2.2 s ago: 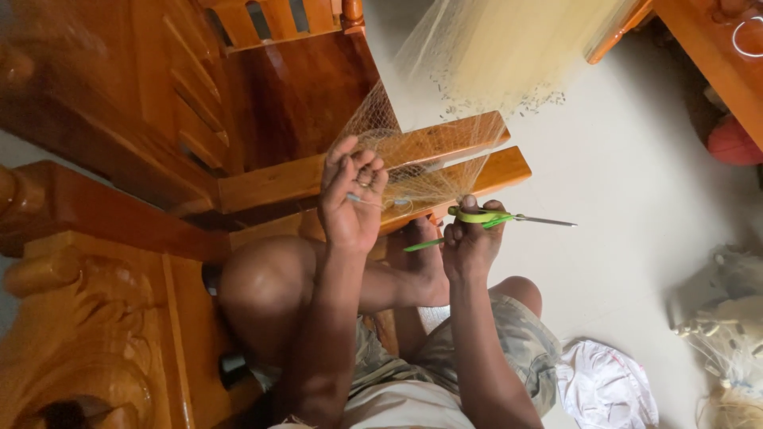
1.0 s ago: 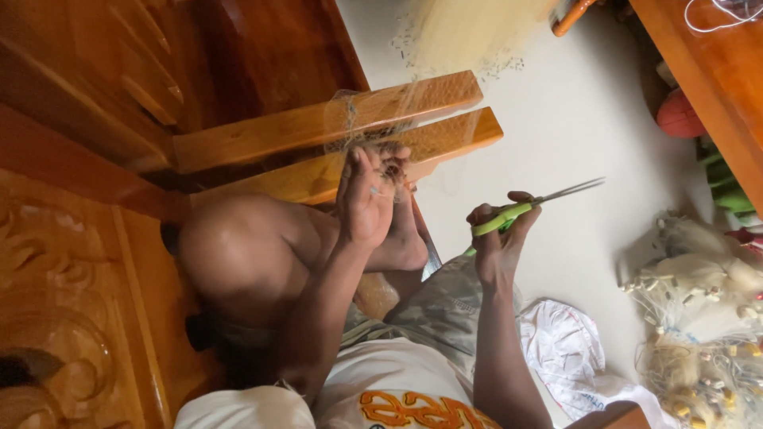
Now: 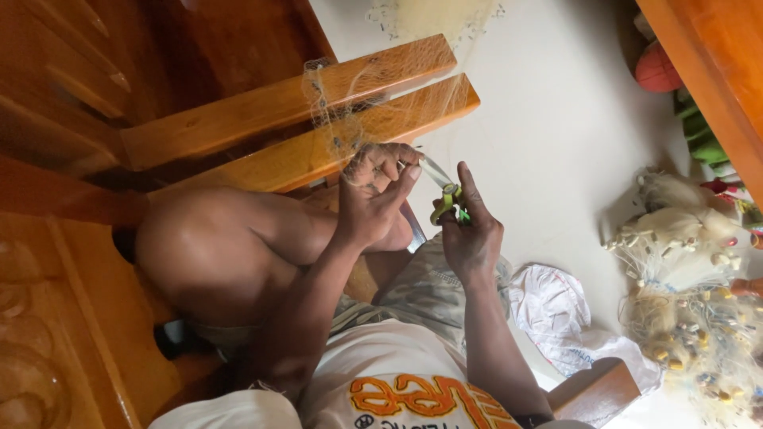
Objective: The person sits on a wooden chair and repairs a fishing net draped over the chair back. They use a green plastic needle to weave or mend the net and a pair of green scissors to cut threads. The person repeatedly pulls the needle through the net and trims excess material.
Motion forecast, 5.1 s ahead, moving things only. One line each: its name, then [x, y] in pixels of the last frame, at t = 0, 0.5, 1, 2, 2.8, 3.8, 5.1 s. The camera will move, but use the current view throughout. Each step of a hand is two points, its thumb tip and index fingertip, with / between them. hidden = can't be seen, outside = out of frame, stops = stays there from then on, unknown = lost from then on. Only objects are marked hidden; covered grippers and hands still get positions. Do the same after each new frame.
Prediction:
green-handled scissors: [448, 194] [448, 195] [455, 198] [453, 199] [485, 117] [443, 81] [448, 92]
green plastic netting needle: [464, 216] [462, 218] [468, 215] [468, 215] [500, 130] [507, 145] [616, 162]
translucent fishing net: [364, 117] [366, 118] [368, 116] [378, 119] [382, 107] [380, 92] [370, 84]
left hand: [414, 166]/[391, 181] [416, 168]/[393, 184] [417, 171]/[398, 179] [422, 176]/[406, 182] [372, 147]/[357, 137] [325, 135]/[321, 141] [405, 139]/[366, 158]
right hand: [441, 206]/[465, 169] [437, 206]/[461, 170] [441, 202]/[466, 168] [444, 206]/[468, 171] [487, 145]/[497, 127] [448, 107]/[457, 95] [713, 181]/[702, 161]

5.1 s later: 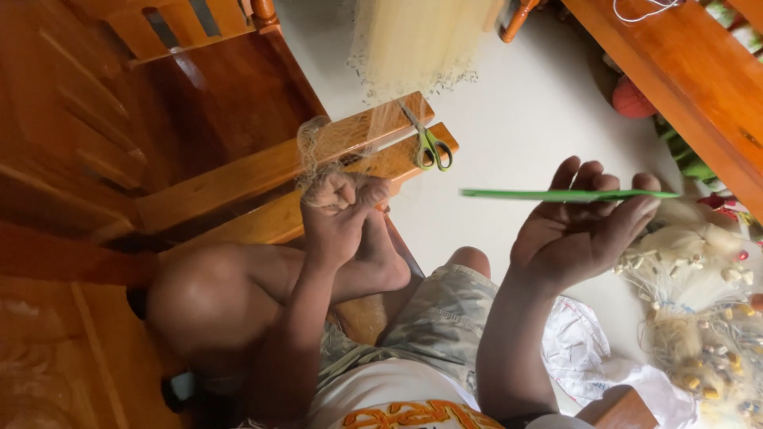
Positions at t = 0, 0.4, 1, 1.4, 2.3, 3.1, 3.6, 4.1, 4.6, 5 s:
green plastic netting needle: [568, 194] [565, 217] [594, 238] [627, 265] [651, 301] [526, 218] [636, 273] [643, 295] [619, 300] [455, 228]
translucent fishing net: [348, 145] [344, 148] [340, 152] [333, 154] [326, 156] [354, 176] [352, 162] [345, 160] [344, 158] [358, 167]
left hand: [383, 188]/[350, 207] [372, 188]/[343, 201] [374, 194]/[346, 208] [370, 194]/[342, 208] [362, 192]/[332, 203] [444, 244]/[418, 245] [399, 214]/[371, 220] [392, 211]/[365, 217] [385, 208]/[362, 215] [416, 226]/[385, 234]
right hand: [649, 205]/[640, 188] [617, 207]/[598, 190] [661, 235]/[636, 212] [716, 265]/[701, 226] [758, 326]/[730, 320] [571, 219]/[568, 200] [720, 278]/[699, 252] outside/[736, 333] [720, 297]/[710, 300] [416, 251]/[433, 219]

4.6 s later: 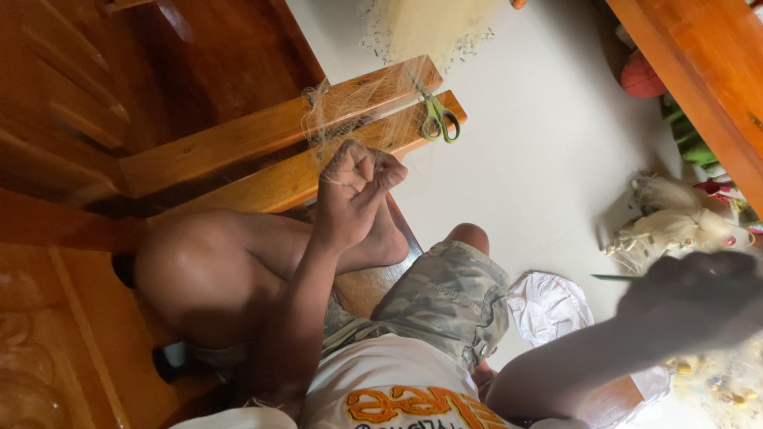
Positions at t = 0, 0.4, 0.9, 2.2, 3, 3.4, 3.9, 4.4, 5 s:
green plastic netting needle: [627, 278] [469, 197] [474, 203] [471, 191] [456, 194] [451, 199] [442, 201] [444, 196] [435, 182]
translucent fishing net: [353, 117] [369, 126] [367, 127] [342, 121] [347, 124] [348, 123] [338, 125] [335, 120] [343, 125]
left hand: [395, 174]/[370, 180] [428, 194]/[395, 202] [424, 184]/[389, 194] [359, 161]/[331, 184] [370, 168]/[354, 183] [343, 161]/[338, 179] [340, 157]/[315, 177] [331, 166]/[330, 166] [368, 178]/[341, 188]
right hand: [732, 278]/[723, 281] [426, 221]/[446, 187] [441, 192]/[445, 185] [428, 186]/[431, 188] [415, 190]/[417, 193] [409, 195]/[409, 199] [407, 197]/[406, 198] [404, 192]/[406, 187] [391, 180]/[393, 182]

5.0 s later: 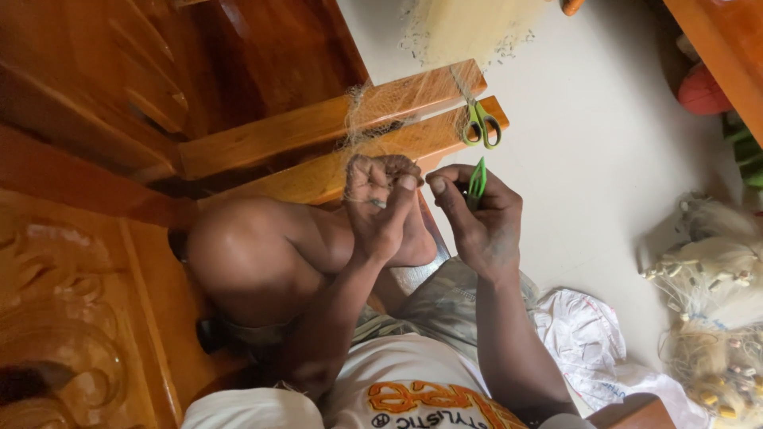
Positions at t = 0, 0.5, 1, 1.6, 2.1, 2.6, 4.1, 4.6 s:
green plastic netting needle: [477, 185] [485, 186] [489, 189] [480, 190] [482, 190] [485, 197] [456, 189] [467, 183]
left hand: [410, 177]/[382, 184] [412, 171]/[390, 196] [415, 180]/[396, 198] [422, 187]/[396, 199] [429, 191]/[404, 205] [421, 194]/[396, 208] [415, 197]/[393, 212] [440, 196]/[412, 210]
right hand: [433, 179]/[434, 182] [439, 181]/[441, 184] [444, 183]/[446, 184] [433, 188]/[436, 194] [431, 190]/[434, 193] [434, 192]/[437, 193] [461, 183]/[468, 189] [475, 186]/[491, 166]

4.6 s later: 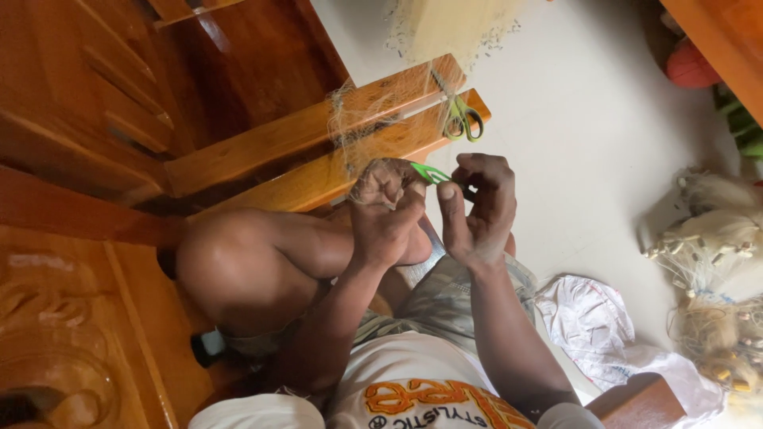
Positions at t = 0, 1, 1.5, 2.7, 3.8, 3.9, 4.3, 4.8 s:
green plastic netting needle: [441, 179] [423, 253] [414, 228] [485, 202] [435, 240] [437, 242] [482, 334] [596, 199]
translucent fishing net: [373, 123] [380, 112] [376, 114] [373, 115] [365, 106] [361, 105] [349, 111] [355, 112]
left hand: [420, 194]/[392, 209] [419, 163]/[393, 176] [395, 162]/[377, 169] [397, 168]/[371, 176] [383, 157]/[370, 156] [377, 152]/[363, 144] [358, 157]/[337, 160] [359, 144]/[348, 162]
right hand: [448, 181]/[463, 159] [423, 266]/[411, 254] [423, 229]/[414, 220] [468, 214]/[469, 196] [425, 247]/[433, 266] [427, 247]/[435, 267] [457, 319]/[444, 313] [527, 205]/[518, 207]

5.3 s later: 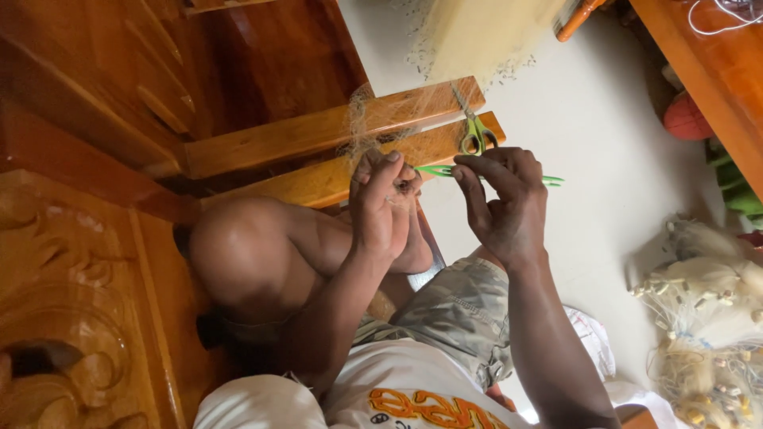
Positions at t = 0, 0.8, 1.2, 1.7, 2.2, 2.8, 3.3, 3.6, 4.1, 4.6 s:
green plastic netting needle: [486, 175] [687, 221] [541, 215] [458, 378] [456, 403] [495, 177] [478, 177] [448, 175] [655, 194] [498, 284]
left hand: [400, 153]/[387, 170] [410, 156]/[401, 167] [401, 157]/[387, 171] [402, 160]/[380, 170] [417, 160]/[384, 174] [392, 150]/[384, 169] [403, 152]/[396, 169] [417, 156]/[416, 166] [426, 157]/[425, 168] [410, 155]/[400, 168]
right hand: [458, 169]/[459, 160] [702, 230]/[678, 206] [523, 225]/[526, 214] [467, 362]/[438, 354] [433, 370]/[411, 364] [477, 178]/[475, 156] [465, 175]/[463, 164] [440, 195]/[462, 154] [671, 218]/[620, 170] [505, 293]/[499, 276]

